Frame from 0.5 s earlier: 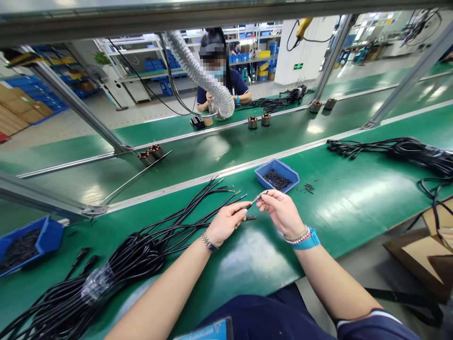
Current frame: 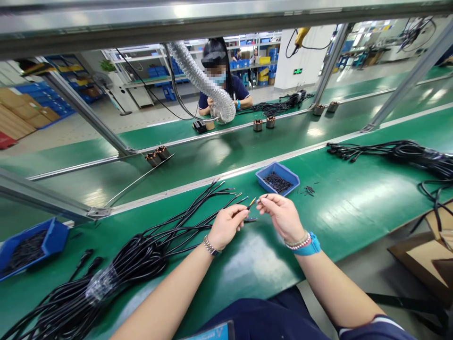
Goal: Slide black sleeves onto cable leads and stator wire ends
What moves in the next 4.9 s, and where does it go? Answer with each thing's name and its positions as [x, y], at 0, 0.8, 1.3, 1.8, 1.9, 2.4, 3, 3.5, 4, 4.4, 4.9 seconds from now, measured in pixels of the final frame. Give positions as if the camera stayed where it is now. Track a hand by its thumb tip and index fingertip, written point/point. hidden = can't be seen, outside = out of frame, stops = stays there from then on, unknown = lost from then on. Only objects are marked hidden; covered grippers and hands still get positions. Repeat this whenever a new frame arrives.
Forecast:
black cable: [247, 209] [249, 213] [246, 221] [245, 219] [243, 215] [245, 218] [234, 225] [235, 226] [237, 224] [236, 227] [266, 264]
small black sleeve: [265, 196] [263, 199] [259, 201] [254, 204] [253, 204] [258, 211] [243, 209] [245, 213] [246, 214] [244, 214] hidden
left hand: [249, 211]/[250, 214] [250, 214]/[249, 222] [253, 223]/[249, 227] [247, 227]/[249, 229] [245, 223]/[248, 225] [247, 221]/[247, 229] [240, 218]/[241, 224] [240, 218]/[242, 227] [241, 219]/[242, 227] [240, 220]/[241, 228] [264, 267]/[260, 271]
right hand: [261, 200]/[259, 201] [260, 200]/[257, 203] [261, 209]/[260, 203] [256, 211]/[254, 207] [257, 207]/[254, 205] [258, 213]/[256, 213] [256, 208]/[244, 208] [251, 208]/[238, 209] [251, 212]/[241, 217] [250, 212]/[245, 209] [268, 219]/[261, 213]

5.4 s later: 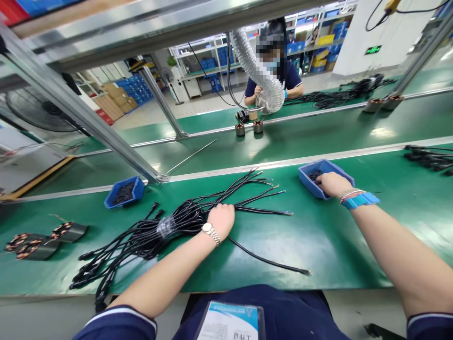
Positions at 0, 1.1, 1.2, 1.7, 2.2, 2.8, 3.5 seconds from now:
black cable: [263, 212] [296, 209] [293, 202] [290, 190] [291, 190] [289, 193] [295, 193]
small black sleeve: hidden hidden [315, 177] [312, 181] [304, 184] [295, 192] [305, 183]
left hand: [238, 214]/[238, 215] [296, 212]/[297, 217] [295, 204]/[296, 210] [294, 195]/[292, 197] [294, 197]/[290, 199] [293, 198]/[289, 200] [294, 196]/[292, 205]
right hand: [319, 185]/[317, 187] [317, 180]/[314, 183] [319, 180]/[317, 182] [313, 184]/[313, 183] [304, 187]/[304, 186] [293, 194]/[294, 196] [307, 186]/[304, 183]

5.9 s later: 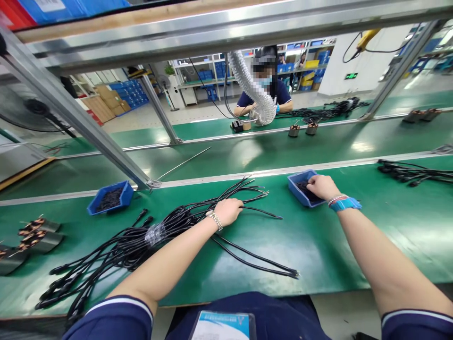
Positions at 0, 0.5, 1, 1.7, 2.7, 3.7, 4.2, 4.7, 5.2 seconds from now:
black cable: [249, 209] [282, 199] [279, 202] [278, 201] [277, 205] [279, 207] [279, 207] [283, 249] [266, 254]
small black sleeve: hidden [314, 188] [299, 192] [286, 200] [290, 197] [283, 202] [286, 201] hidden hidden
left hand: [241, 209]/[242, 209] [288, 206]/[290, 206] [284, 209]/[282, 209] [281, 207]/[280, 209] [281, 211]/[278, 213] [280, 211]/[276, 215] [278, 209]/[276, 217] [284, 248]/[282, 252] [233, 209]/[231, 207]
right hand: [309, 186]/[308, 187] [311, 191]/[311, 190] [297, 195]/[297, 194] [285, 204]/[285, 204] [289, 201]/[288, 201] [281, 209]/[280, 213] [292, 201]/[289, 199] [300, 196]/[296, 194] [303, 191]/[301, 192]

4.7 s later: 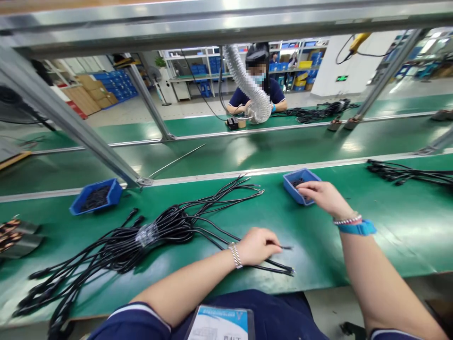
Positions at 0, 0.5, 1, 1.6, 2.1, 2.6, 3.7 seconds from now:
black cable: [280, 247] [264, 253] stops
black cable: hidden [233, 202] [275, 219] [268, 196] stops
left hand: [280, 246]/[279, 250] [229, 208]/[227, 206] [274, 219]/[276, 222] [273, 201]/[270, 202] stops
right hand: [296, 194]/[292, 193] [299, 189]/[296, 191] [306, 189]/[302, 189] [285, 192]/[286, 189] [287, 191]/[286, 191] [286, 191]/[285, 190] [286, 192]/[283, 188]

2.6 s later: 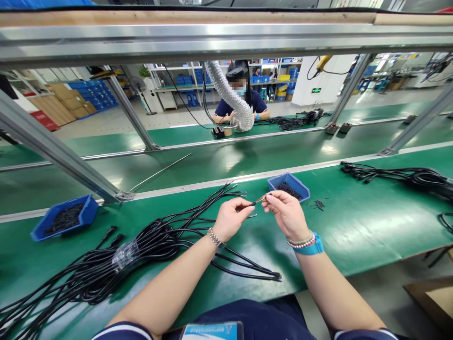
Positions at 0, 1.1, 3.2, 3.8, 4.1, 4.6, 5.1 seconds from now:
black cable: [251, 204] [252, 206] [249, 204] [250, 204] [250, 206] [252, 208] [257, 266]
small black sleeve: hidden hidden hidden [266, 190] [260, 196] [255, 203] hidden
left hand: [255, 208]/[254, 209] [253, 209]/[255, 210] [250, 207]/[252, 213] [250, 207]/[252, 214] [251, 209]/[253, 215] [253, 210]/[253, 218] [260, 249]/[259, 246]
right hand: [267, 198]/[267, 196] [267, 198]/[264, 194] [280, 191]/[283, 188] [268, 188]/[266, 189] [266, 192]/[264, 195] [257, 204]/[257, 205] unknown

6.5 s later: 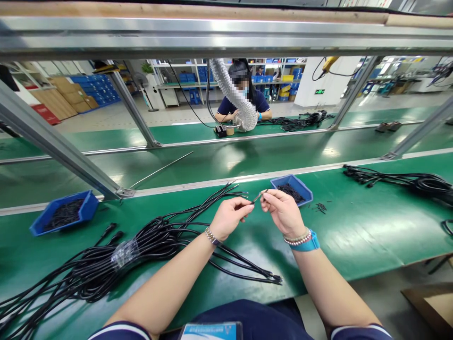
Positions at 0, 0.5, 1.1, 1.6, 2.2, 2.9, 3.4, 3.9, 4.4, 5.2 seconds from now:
black cable: [251, 203] [252, 203] [253, 205] [254, 206] [251, 207] [251, 208] [257, 218] hidden hidden hidden
small black sleeve: [264, 192] [262, 196] [263, 195] [262, 198] [268, 199] [261, 204] hidden hidden hidden hidden
left hand: [256, 207]/[253, 210] [256, 207]/[254, 208] [253, 208]/[255, 213] [253, 209]/[255, 214] [255, 210]/[253, 211] [257, 211]/[254, 214] [262, 220]/[261, 218] [8, 275]/outside outside outside

